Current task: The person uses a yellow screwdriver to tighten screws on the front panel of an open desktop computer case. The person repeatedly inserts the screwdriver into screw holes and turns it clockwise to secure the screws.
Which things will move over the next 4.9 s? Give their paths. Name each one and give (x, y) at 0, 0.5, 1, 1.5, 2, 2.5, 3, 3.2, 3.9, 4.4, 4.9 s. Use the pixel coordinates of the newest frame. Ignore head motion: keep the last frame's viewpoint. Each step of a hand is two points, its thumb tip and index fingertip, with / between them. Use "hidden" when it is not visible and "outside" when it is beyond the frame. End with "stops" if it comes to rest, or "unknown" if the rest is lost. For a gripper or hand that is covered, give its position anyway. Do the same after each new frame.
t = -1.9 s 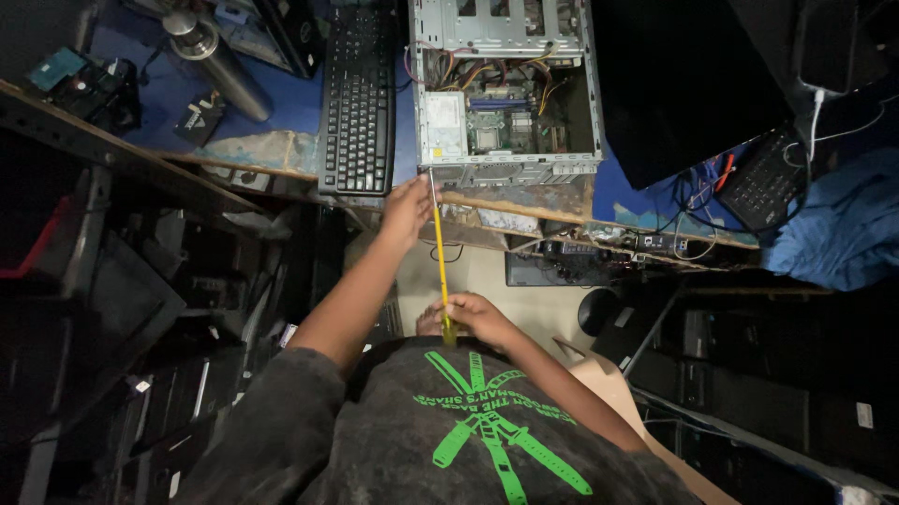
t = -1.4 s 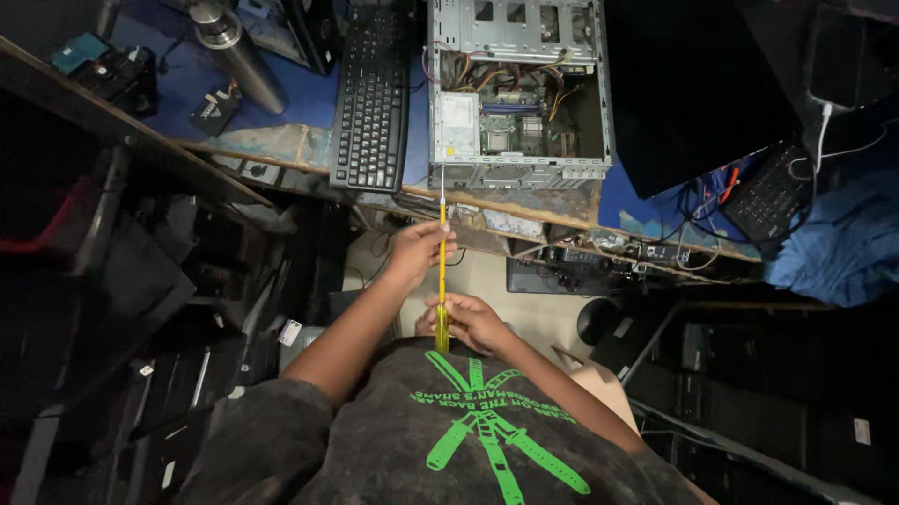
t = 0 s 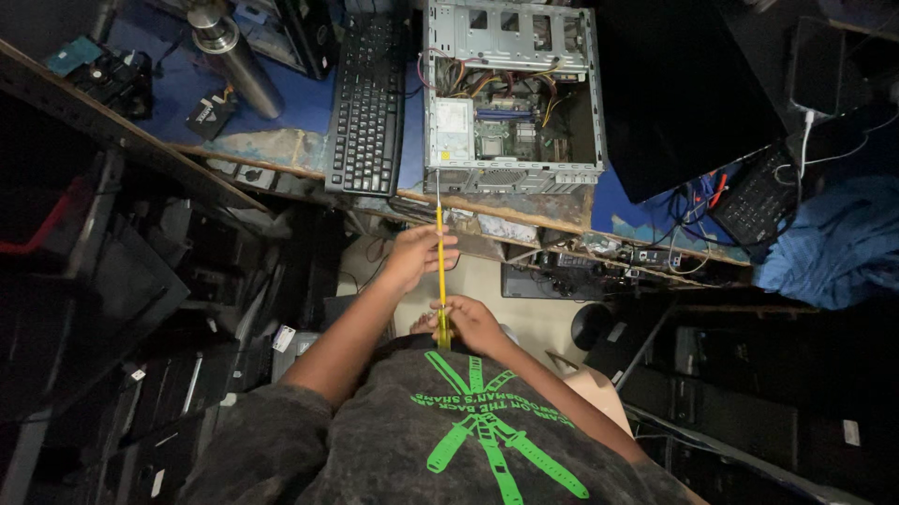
long yellow screwdriver: (441, 264) (442, 264) (443, 265) (450, 265) (446, 262) (445, 262) (440, 262) (441, 260) (468, 287) (493, 289) (475, 296)
left hand: (439, 233)/(446, 230) (440, 232)/(447, 230) (443, 233)/(447, 230) (445, 234)/(448, 231) (444, 232)/(448, 227) (446, 236)/(448, 229) (445, 234)/(445, 231) (446, 234)/(438, 236) (445, 151)/(441, 149) (444, 161)/(443, 163) (422, 218)/(428, 211)
right hand: (446, 309)/(431, 307) (448, 309)/(432, 301) (445, 311)/(435, 297) (454, 301)/(442, 290) (446, 303)/(438, 293) (442, 303)/(452, 310) (443, 298)/(434, 307) (445, 295)/(436, 305) (476, 317)/(469, 325) (504, 328)/(495, 334) (497, 335)/(493, 346)

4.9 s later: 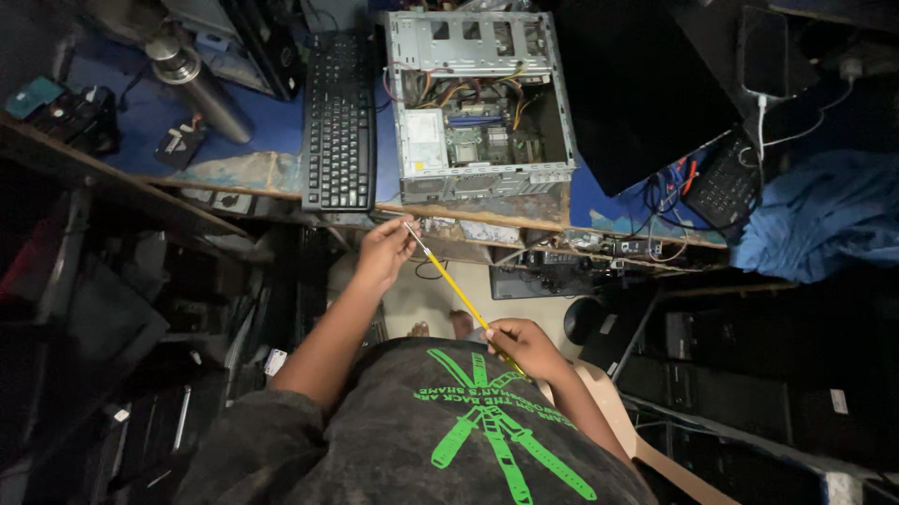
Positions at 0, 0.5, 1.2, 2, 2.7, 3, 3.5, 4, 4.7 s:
long yellow screwdriver: (464, 297) (456, 298) (461, 301) (433, 286) (428, 283) stops
left hand: (403, 226)/(409, 218) (389, 234)/(393, 224) (390, 232)/(397, 224) (420, 239)/(420, 229) (416, 233)/(417, 224) (415, 231)/(416, 223) (415, 230)/(410, 221) (419, 250)/(422, 250) (422, 262)/(426, 261)
right hand: (488, 334)/(485, 345) (487, 333)/(482, 343) (491, 330)/(481, 341) (440, 318)/(439, 326) (432, 310)/(433, 321) (432, 308)/(431, 317) (428, 312)/(430, 314) (423, 312)/(415, 314) (420, 319)/(413, 314)

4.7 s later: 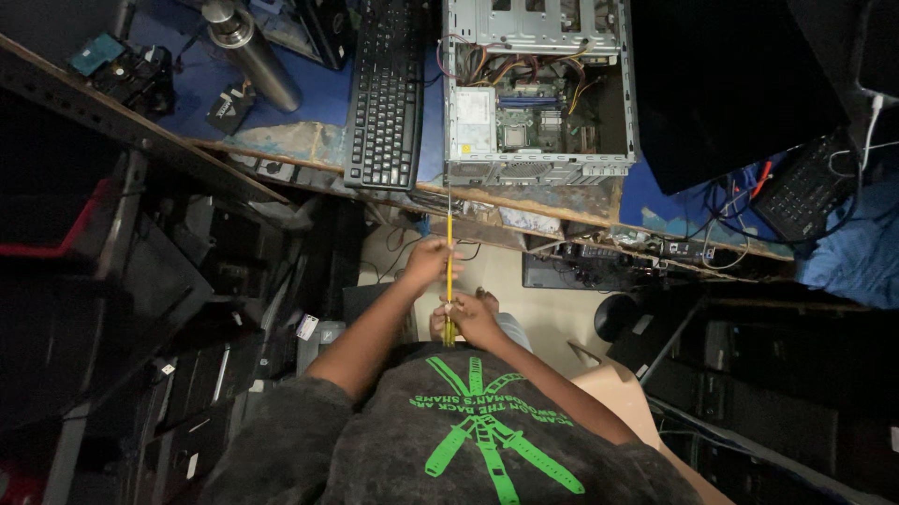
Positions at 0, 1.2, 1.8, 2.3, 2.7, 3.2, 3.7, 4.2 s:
long yellow screwdriver: (449, 269) (449, 268) (447, 271) (450, 271) (452, 272) (450, 270) (454, 272) (577, 292)
left hand: (452, 249)/(456, 249) (451, 249)/(455, 244) (454, 255)/(453, 246) (453, 255)/(455, 249) (455, 253)/(451, 247) (451, 251)/(451, 248) (451, 254)/(449, 251) (453, 276)/(456, 278)
right hand: (446, 307)/(438, 301) (451, 303)/(440, 301) (449, 306)/(442, 307) (449, 305)/(439, 304) (449, 311)/(447, 299) (448, 307)/(438, 290) (452, 306)/(442, 302) (581, 341)/(581, 331)

